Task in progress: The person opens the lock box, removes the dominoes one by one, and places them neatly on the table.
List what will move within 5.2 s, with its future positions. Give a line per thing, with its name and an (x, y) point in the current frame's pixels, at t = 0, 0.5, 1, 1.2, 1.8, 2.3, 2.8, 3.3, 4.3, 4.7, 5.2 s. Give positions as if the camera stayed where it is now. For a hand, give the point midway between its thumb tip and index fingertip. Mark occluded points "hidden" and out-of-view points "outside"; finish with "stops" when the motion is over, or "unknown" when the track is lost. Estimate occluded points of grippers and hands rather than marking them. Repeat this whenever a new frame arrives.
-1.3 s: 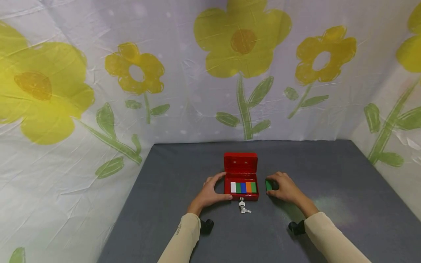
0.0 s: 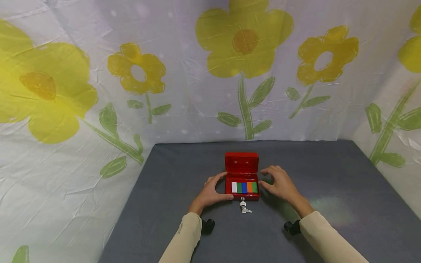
right hand: (255, 178) (247, 181) (240, 184) (238, 185) (233, 186) (230, 187) stops

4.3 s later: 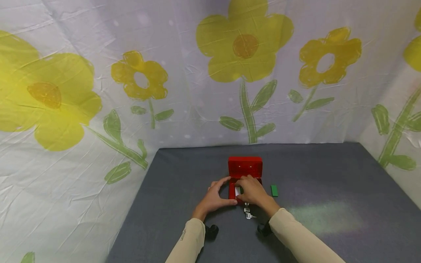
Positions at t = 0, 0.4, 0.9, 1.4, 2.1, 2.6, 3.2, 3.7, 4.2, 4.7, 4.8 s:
white domino: (237, 191) (238, 191) (237, 190) (237, 190) (239, 189) (240, 189) (242, 188) (246, 187) (249, 186) (253, 186) (254, 186)
right hand: (232, 192) (232, 191) (231, 191) (231, 189) (232, 188) (234, 188) (237, 188) (240, 188) (242, 187) (247, 185) (247, 185)

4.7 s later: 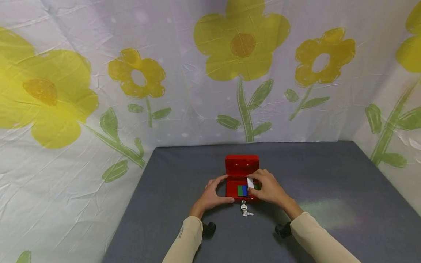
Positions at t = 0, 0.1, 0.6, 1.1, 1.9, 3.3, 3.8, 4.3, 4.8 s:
white domino: (250, 183) (251, 183) (255, 182) (263, 181) (272, 183) (277, 187) stops
right hand: (244, 183) (244, 183) (249, 181) (256, 180) (266, 182) (270, 186) stops

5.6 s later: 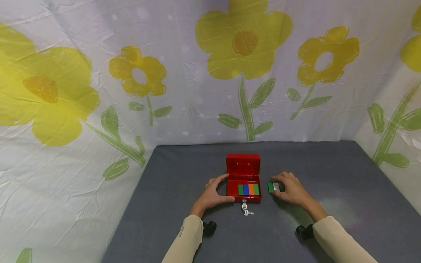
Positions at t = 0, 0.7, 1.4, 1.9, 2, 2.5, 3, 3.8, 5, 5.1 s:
right hand: (267, 185) (263, 184) (259, 183) (255, 183) (254, 183) (251, 185) (246, 186) (240, 187) (236, 189) (236, 189)

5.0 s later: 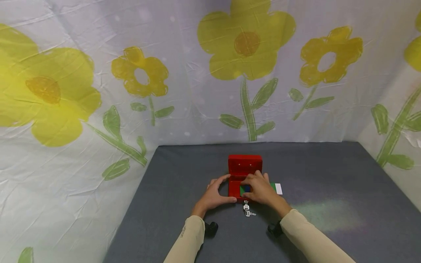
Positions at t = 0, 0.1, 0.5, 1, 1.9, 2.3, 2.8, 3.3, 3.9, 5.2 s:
green domino: (242, 190) (242, 190) (242, 190) (242, 190) (242, 189) (242, 190) (242, 189) (242, 187) (243, 186) (249, 184)

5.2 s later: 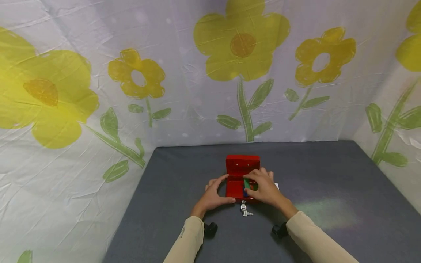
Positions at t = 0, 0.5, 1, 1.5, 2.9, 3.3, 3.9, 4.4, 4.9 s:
green domino: (247, 184) (251, 184) (254, 183) (258, 182) (275, 183) (280, 185) (282, 186) stops
right hand: (240, 183) (244, 183) (247, 182) (251, 181) (268, 181) (273, 183) (275, 183) stops

